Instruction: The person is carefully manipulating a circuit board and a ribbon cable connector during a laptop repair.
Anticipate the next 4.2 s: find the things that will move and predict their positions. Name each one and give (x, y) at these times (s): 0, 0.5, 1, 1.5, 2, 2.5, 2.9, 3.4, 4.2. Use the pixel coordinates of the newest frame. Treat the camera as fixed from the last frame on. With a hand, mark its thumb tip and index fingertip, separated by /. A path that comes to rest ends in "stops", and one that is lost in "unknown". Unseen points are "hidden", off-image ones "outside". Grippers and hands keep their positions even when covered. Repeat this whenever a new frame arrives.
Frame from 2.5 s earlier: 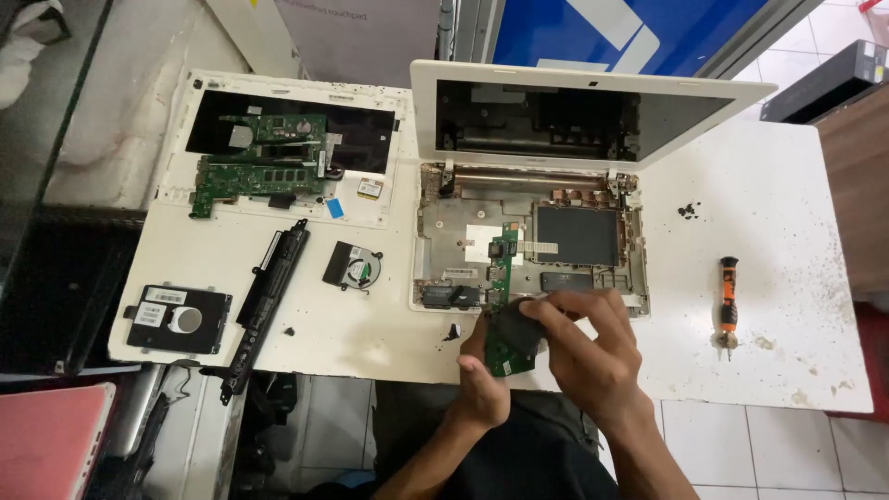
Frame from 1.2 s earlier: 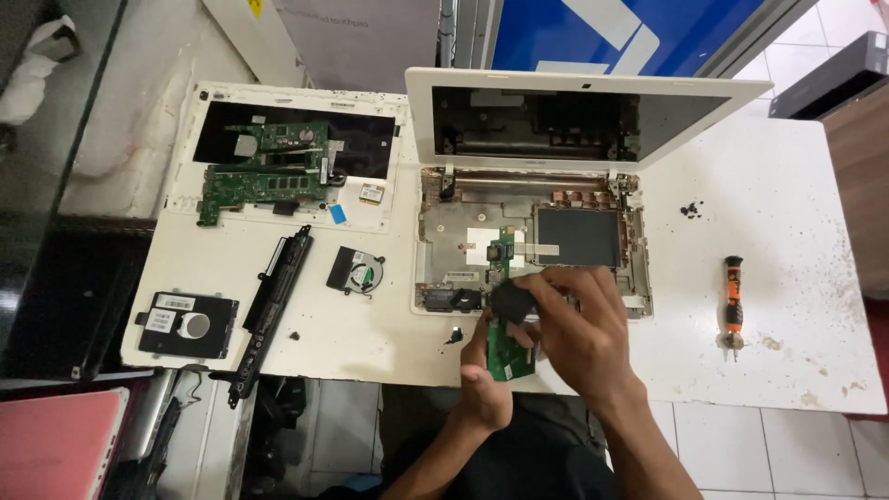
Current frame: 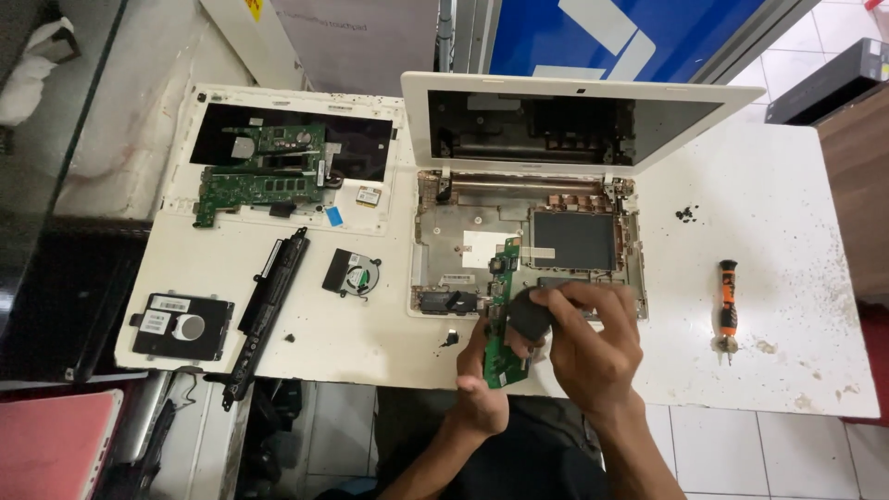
black sponge pad: (528, 315) (508, 337) (522, 323) (517, 311) (517, 315) (520, 304) (518, 323) (524, 307) (514, 332)
left hand: (457, 382)/(518, 322) (439, 367)/(524, 321) (431, 346)/(521, 343) (437, 340)/(525, 352) (437, 339)/(524, 347) (433, 338)/(519, 358) (432, 339)/(510, 328) (436, 344)/(520, 363) (437, 337)/(513, 312)
right hand: (555, 298)/(546, 295) (521, 325)/(514, 313) (528, 311)/(525, 308) (525, 309)/(518, 297) (532, 311)/(519, 300) (535, 297)/(525, 288) (526, 323)/(523, 308) (548, 295)/(536, 289) (522, 327)/(518, 312)

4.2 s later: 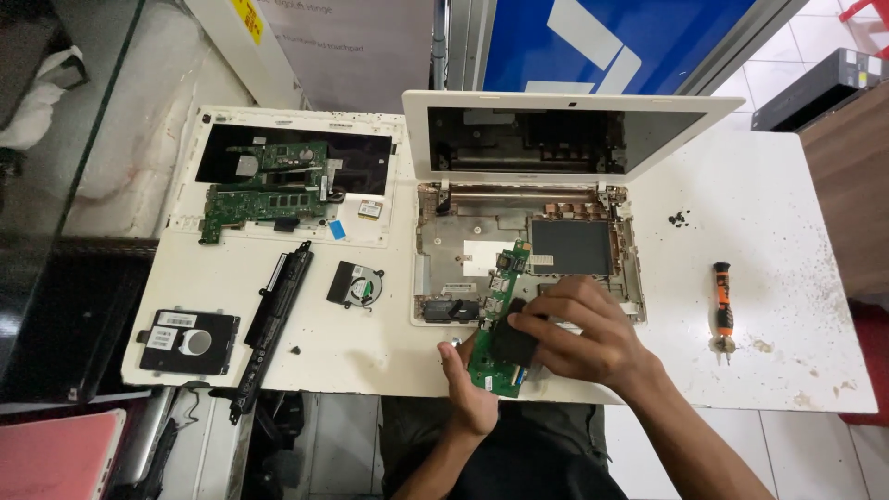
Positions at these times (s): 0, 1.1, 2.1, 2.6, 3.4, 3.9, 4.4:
narrow green circuit board with ribbon cable: (496, 319) (518, 302) (502, 325) (498, 320) (490, 314) (495, 313) (502, 311)
black sponge pad: (514, 337) (496, 332) (537, 334) (552, 317) (539, 319) (496, 356) (514, 348)
left hand: (439, 345)/(512, 320) (487, 356)/(533, 365) (474, 357)/(524, 362) (466, 349)/(526, 366) (444, 344)/(518, 356) (470, 364)/(518, 354) (449, 384)/(520, 340)
right hand: (521, 333)/(517, 318) (513, 342)/(513, 309) (519, 331)/(525, 304) (550, 307)/(545, 295) (540, 319)/(536, 301) (520, 352)/(495, 335) (522, 343)/(509, 326)

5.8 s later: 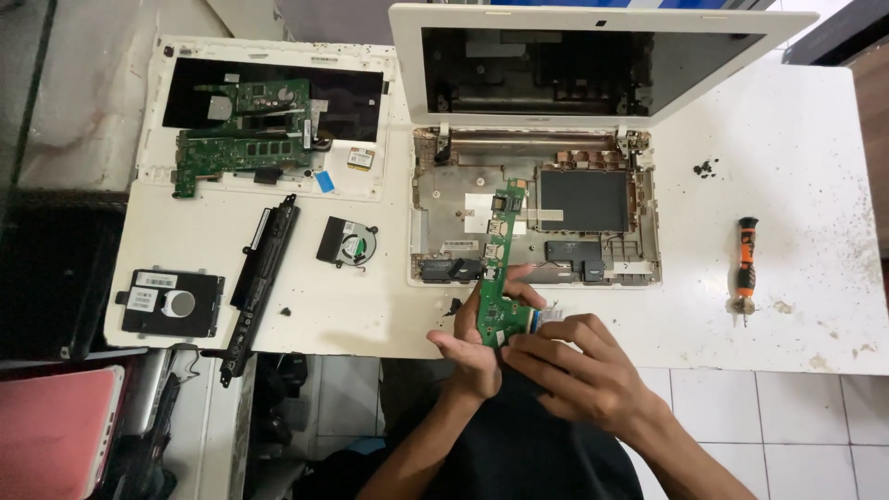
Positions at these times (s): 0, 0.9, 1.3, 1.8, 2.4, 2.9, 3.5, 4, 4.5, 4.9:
narrow green circuit board with ribbon cable: (496, 269) (496, 268) (499, 267) (503, 267) (511, 267) (522, 247) (509, 269) stops
black sponge pad: (515, 347) (526, 315) (527, 313) (533, 290) (550, 283) (512, 287) (558, 272) (586, 262) (587, 287) (576, 263)
left hand: (426, 340)/(530, 275) (415, 347)/(521, 264) (419, 346)/(521, 260) (480, 301)/(529, 272) (506, 295)/(540, 308) (523, 311)/(537, 303) (510, 305)/(538, 303) (514, 305)/(541, 299) stops
right hand: (534, 371)/(508, 352) (545, 308)/(526, 302) (526, 313)/(500, 314) (535, 279)/(525, 276) (550, 270)/(543, 264) (537, 279)/(516, 267) (559, 270)/(554, 256) (592, 270)/(595, 250) (596, 278)/(575, 284) (562, 272)/(586, 241)

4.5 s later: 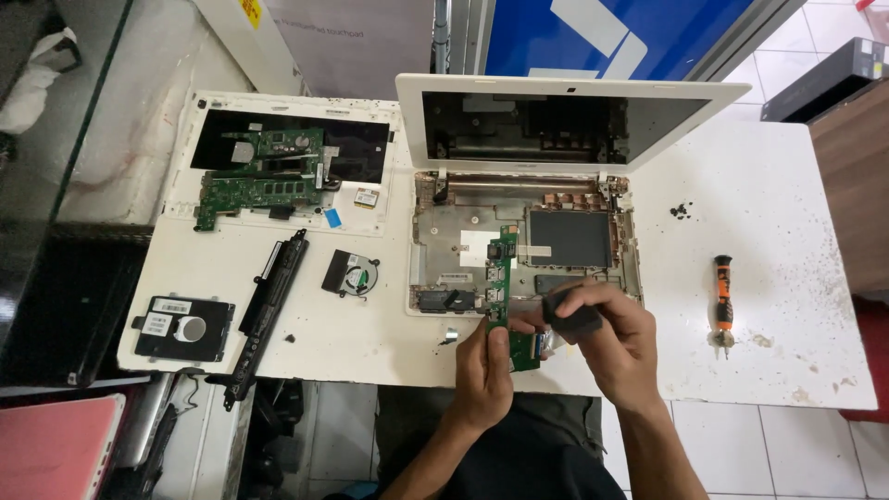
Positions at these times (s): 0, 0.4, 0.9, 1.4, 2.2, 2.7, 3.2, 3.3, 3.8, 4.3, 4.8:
narrow green circuit board with ribbon cable: (500, 301) (503, 302) (497, 299) (495, 297) (504, 300) (503, 299) (501, 298) (505, 290) (502, 299) (499, 299) (511, 283)
black sponge pad: (571, 315) (560, 294) (559, 289) (532, 284) (545, 295) (547, 299) (528, 308) (495, 314) (517, 320) (519, 307) (502, 298)
left hand: (501, 332)/(531, 329) (505, 330)/(535, 331) (499, 331)/(532, 318) (498, 331)/(516, 294) (503, 333)/(528, 299) (502, 330)/(526, 297) (505, 332)/(530, 325) (507, 334)/(527, 326) (502, 336)/(526, 334) (501, 335)/(525, 336) (509, 340)/(526, 344)
right hand: (579, 307)/(560, 313) (548, 302)/(569, 273) (549, 308)/(579, 279) (549, 310)/(554, 296) (547, 319)/(544, 307) (552, 308)/(554, 293) (543, 309)/(530, 301) (513, 324)/(500, 311) (533, 319)/(516, 305) (532, 308)/(517, 297) (519, 311)/(507, 294)

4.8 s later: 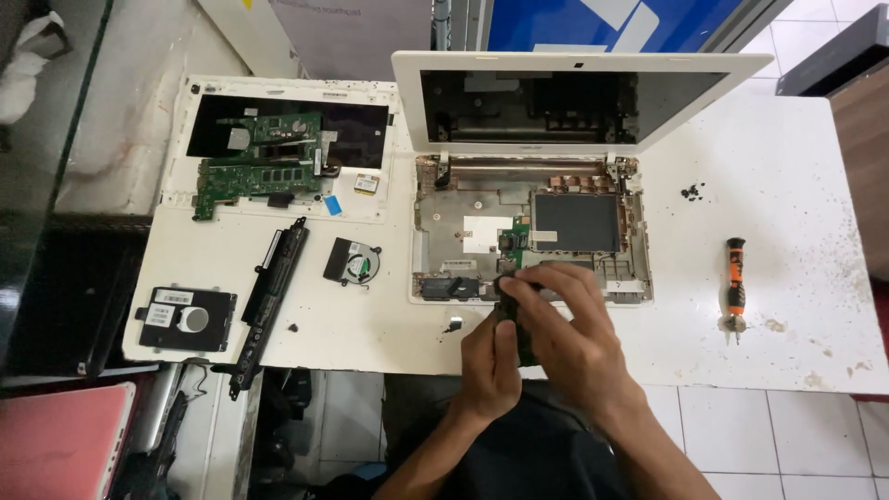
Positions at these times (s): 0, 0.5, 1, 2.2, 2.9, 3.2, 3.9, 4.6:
narrow green circuit board with ribbon cable: (513, 271) (501, 295) (508, 298) (513, 302) (521, 287) (526, 288) (510, 299) (502, 289)
black sponge pad: (503, 286) (532, 266) (504, 278) (527, 299) (509, 308) (513, 313) (530, 322) (503, 316)
left hand: (511, 329)/(529, 332) (502, 328)/(530, 335) (510, 328)/(531, 338) (498, 327)/(524, 354) (509, 332)/(529, 343) (513, 332)/(536, 337) (452, 368)/(528, 346) (441, 372)/(525, 312)
right hand: (521, 299)/(509, 283) (549, 271)/(532, 263) (520, 293)/(511, 276) (530, 319)/(519, 314) (528, 321)/(512, 301) (527, 327)/(519, 304) (534, 333)/(536, 316) (512, 330)/(498, 333)

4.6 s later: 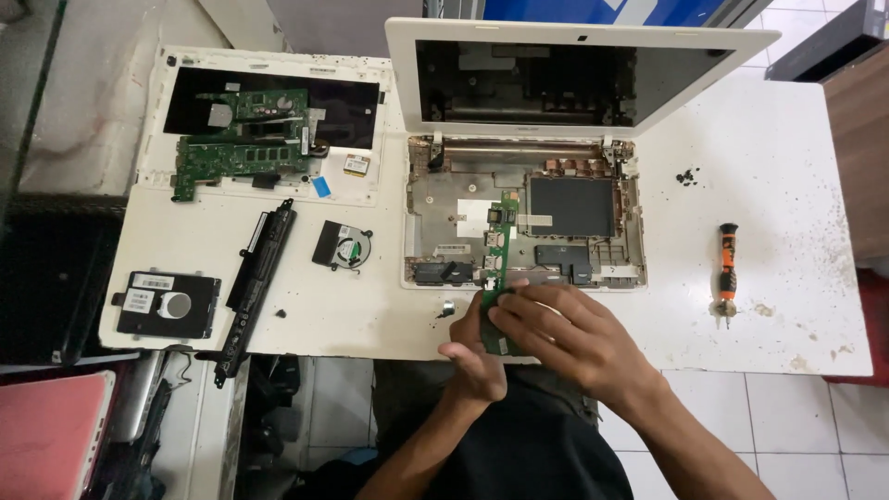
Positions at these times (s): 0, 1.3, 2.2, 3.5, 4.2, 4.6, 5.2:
narrow green circuit board with ribbon cable: (496, 275) (490, 273) (484, 272) (473, 273) (486, 269) stops
black sponge pad: (499, 301) (504, 333) (513, 342) (532, 336) (544, 306) (530, 309) (512, 314)
left hand: (435, 359)/(519, 298) (424, 352)/(528, 300) (433, 359)/(515, 308) (450, 369)/(503, 309) (440, 362)/(510, 310) (448, 368)/(517, 306) (443, 357)/(513, 297)
right hand: (508, 316)/(493, 319) (515, 366)/(496, 349) (523, 353)/(513, 334) (541, 345)/(534, 339) (558, 323)/(539, 315) (532, 346)/(514, 332) (530, 332)/(516, 321)

